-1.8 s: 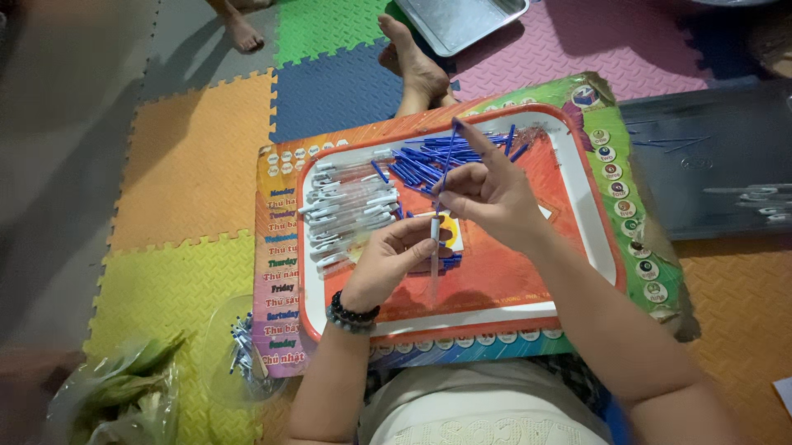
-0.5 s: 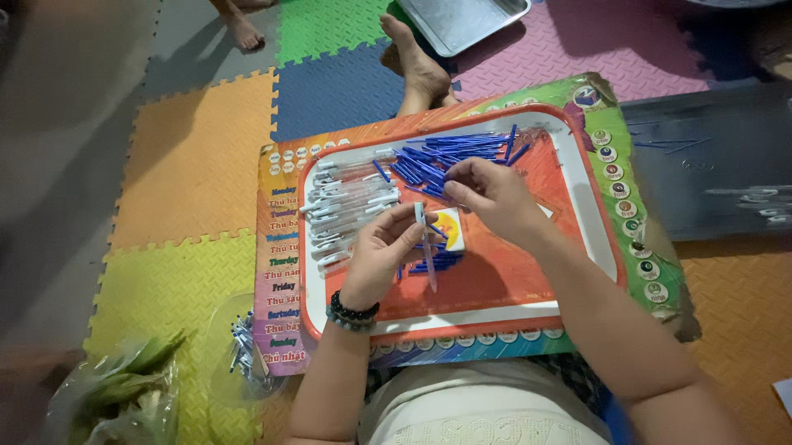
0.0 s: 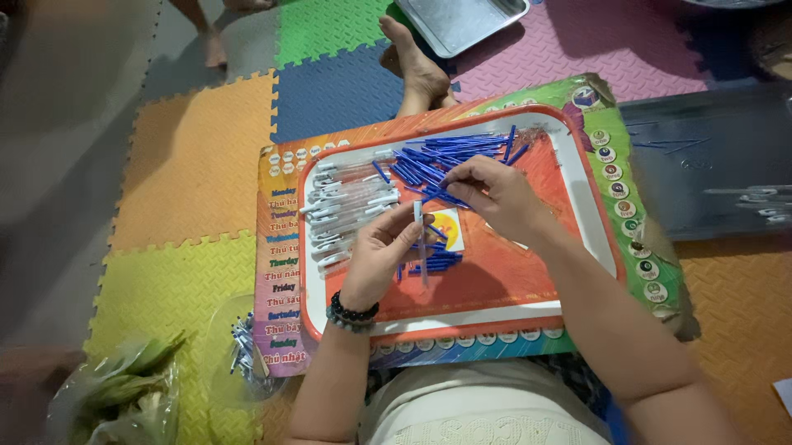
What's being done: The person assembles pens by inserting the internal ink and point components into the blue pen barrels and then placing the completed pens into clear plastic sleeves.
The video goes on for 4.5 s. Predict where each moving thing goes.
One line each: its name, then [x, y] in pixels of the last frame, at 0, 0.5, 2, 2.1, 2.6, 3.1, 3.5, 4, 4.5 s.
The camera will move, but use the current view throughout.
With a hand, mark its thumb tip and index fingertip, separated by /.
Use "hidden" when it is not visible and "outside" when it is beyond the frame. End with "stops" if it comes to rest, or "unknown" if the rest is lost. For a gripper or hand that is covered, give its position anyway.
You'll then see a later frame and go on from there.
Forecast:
clear pen barrel with white clip: [421, 242] [425, 257] [429, 262] [429, 262] [427, 258] [401, 235] [200, 305] hidden hidden
short blue pen tube: [436, 195] [442, 204] [436, 215] [435, 215] [433, 215] hidden hidden hidden hidden
left hand: [417, 224]/[418, 202] [430, 234]/[435, 215] [430, 236]/[438, 218] [430, 236]/[439, 219] [429, 233]/[438, 215] [398, 216]/[397, 199] [195, 291]/[175, 282] [232, 295]/[218, 284] [363, 267]/[369, 249]
right hand: [452, 187]/[448, 181] [456, 189]/[450, 185] [438, 210]/[435, 206] [439, 213]/[439, 207] [477, 164]/[473, 156] [512, 173]/[517, 164] [513, 178]/[515, 173] [505, 172]/[500, 163] [484, 184]/[482, 173]

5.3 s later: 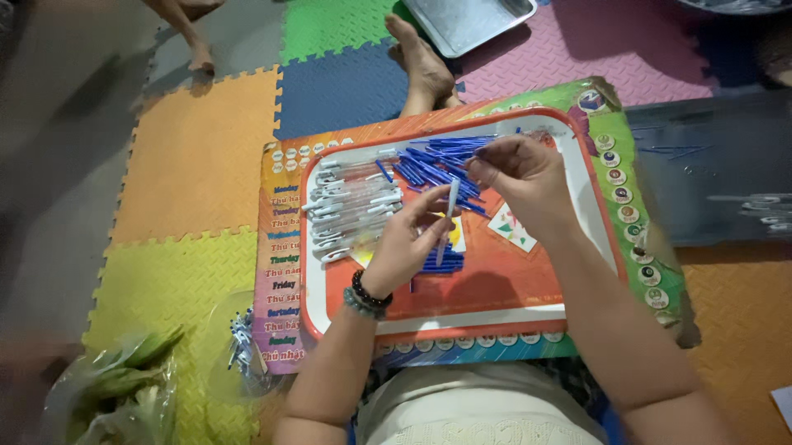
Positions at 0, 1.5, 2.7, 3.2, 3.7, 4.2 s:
clear pen barrel with white clip: [447, 221] [403, 210] [437, 235] [436, 235] [432, 235] [412, 220]
thin blue ink refill: hidden hidden [468, 154] [445, 189] hidden hidden
left hand: [450, 221]/[453, 184] [409, 210]/[382, 164] [437, 241]/[438, 191] [439, 242]/[437, 192] [436, 240]/[430, 183] [418, 224]/[399, 172]
right hand: [469, 165]/[479, 156] [463, 181]/[463, 177] [466, 165]/[471, 155] [451, 182]/[456, 169] [445, 192]/[441, 166] [444, 210]/[446, 201]

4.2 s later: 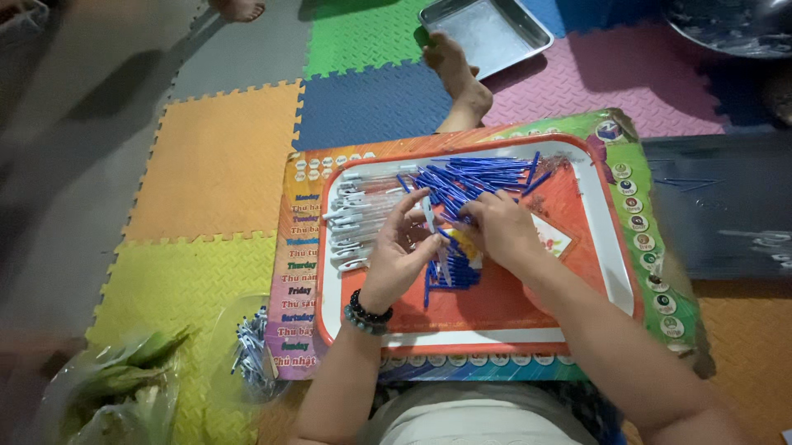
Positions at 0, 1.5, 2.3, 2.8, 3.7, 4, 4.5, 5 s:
clear pen barrel with white clip: [434, 235] [453, 258] [457, 254] [458, 258] [446, 246] [446, 246] [450, 233] [451, 236]
short blue pen tube: hidden [476, 191] [470, 195] [470, 197] [465, 207] [468, 204] hidden hidden
left hand: [440, 239]/[424, 188] [458, 254]/[454, 203] [459, 263]/[465, 224] [464, 262]/[468, 226] [452, 244]/[461, 223] [453, 242]/[460, 224] [447, 244]/[455, 229] [445, 245]/[454, 233]
right hand: [462, 228]/[464, 218] [473, 207]/[481, 170] [465, 220]/[474, 175] [466, 211]/[470, 177] [470, 202]/[471, 183] [476, 194]/[471, 190] [483, 189]/[477, 189] [481, 198]/[474, 194]

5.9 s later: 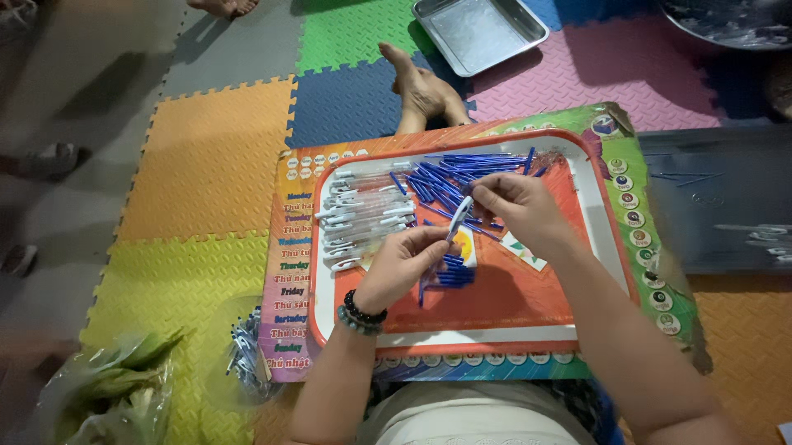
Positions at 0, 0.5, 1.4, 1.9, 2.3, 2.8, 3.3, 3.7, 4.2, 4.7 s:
clear pen barrel with white clip: [450, 232] [426, 224] [174, 329] hidden hidden hidden hidden hidden hidden hidden
clear pen barrel with white clip: hidden hidden [365, 259] [365, 259] [365, 261] [364, 259] [440, 249] [442, 253] [437, 257] [416, 238]
left hand: [445, 244]/[453, 231] [431, 227]/[423, 216] [185, 328]/[170, 329] [212, 320]/[194, 309] [340, 276]/[339, 265] [353, 263]/[348, 251] [441, 220]/[446, 209] [443, 229]/[453, 218] [442, 230]/[451, 219] [410, 210]/[415, 191]
right hand: [476, 192]/[472, 192] [534, 179]/[534, 170] [537, 192]/[527, 197] [518, 198]/[530, 198] [515, 192]/[526, 189] [504, 190]/[507, 176] [468, 204]/[475, 192] [460, 211]/[468, 202] [455, 215]/[464, 206] [452, 221]/[456, 218]

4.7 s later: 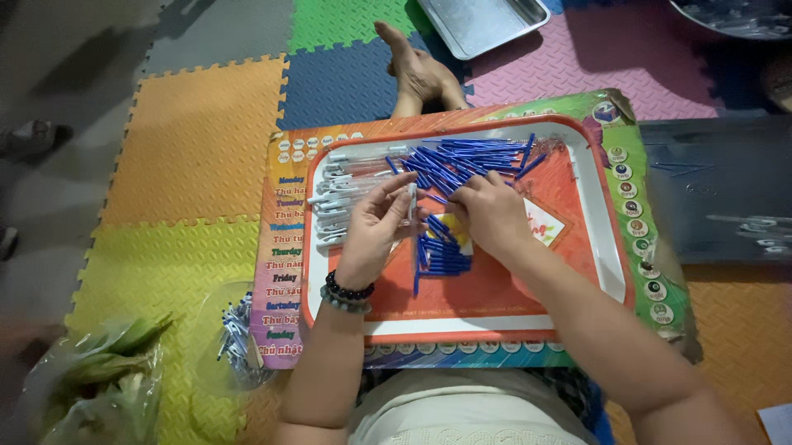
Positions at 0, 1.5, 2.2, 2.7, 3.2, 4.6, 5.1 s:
clear pen barrel with white clip: [413, 222] [433, 247] [429, 236] [440, 247] [443, 252] [449, 231] [451, 227]
thin blue ink refill: [441, 201] [456, 176] hidden hidden hidden hidden hidden
short blue pen tube: hidden hidden [473, 210] [467, 179] [460, 189] [470, 186] hidden
left hand: [409, 193]/[414, 174] [442, 222]/[448, 204] [428, 211]/[436, 192] [444, 220]/[451, 206] [450, 227]/[457, 214] [448, 242]/[459, 225] [448, 241]/[458, 223]
right hand: [450, 206]/[454, 203] [449, 206]/[467, 134] [481, 218]/[484, 210] [469, 188]/[477, 153] [465, 193]/[470, 162] [480, 170]/[478, 169] [472, 179]/[471, 180]

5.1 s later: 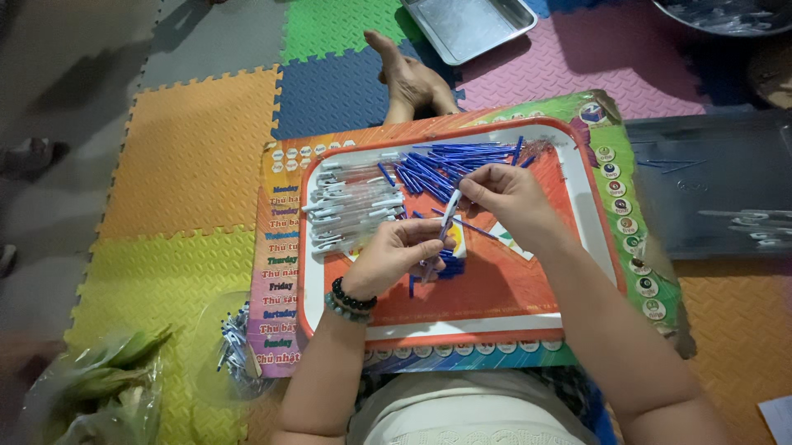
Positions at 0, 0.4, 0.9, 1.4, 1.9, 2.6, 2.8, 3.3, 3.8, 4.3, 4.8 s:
clear pen barrel with white clip: [443, 230] [444, 231] [445, 230] [264, 220] hidden hidden hidden hidden hidden hidden hidden
clear pen barrel with white clip: hidden hidden hidden hidden hidden [355, 212] [356, 215] [436, 241] [429, 249] [425, 247] [418, 240]
thin blue ink refill: [476, 229] [476, 229] [476, 229] [476, 229] [476, 229] [476, 229] [476, 229] [476, 229] [476, 229] [476, 229] [448, 215]
left hand: [440, 244]/[450, 226] [439, 245]/[451, 229] [439, 246]/[450, 228] [288, 245]/[278, 225] [241, 368]/[230, 358] [356, 248]/[369, 211] [364, 234]/[368, 225] [437, 223]/[442, 207] [434, 234]/[440, 219] [429, 230]/[434, 214] [416, 221]/[422, 204]
right hand: [462, 182]/[461, 183] [464, 186]/[460, 185] [462, 185]/[460, 187] [526, 176]/[530, 171] [506, 187]/[512, 188] [495, 173]/[502, 155] [488, 174]/[492, 159] [459, 187]/[468, 175] [443, 213]/[451, 200] [446, 206]/[447, 199] [457, 221]/[459, 212]

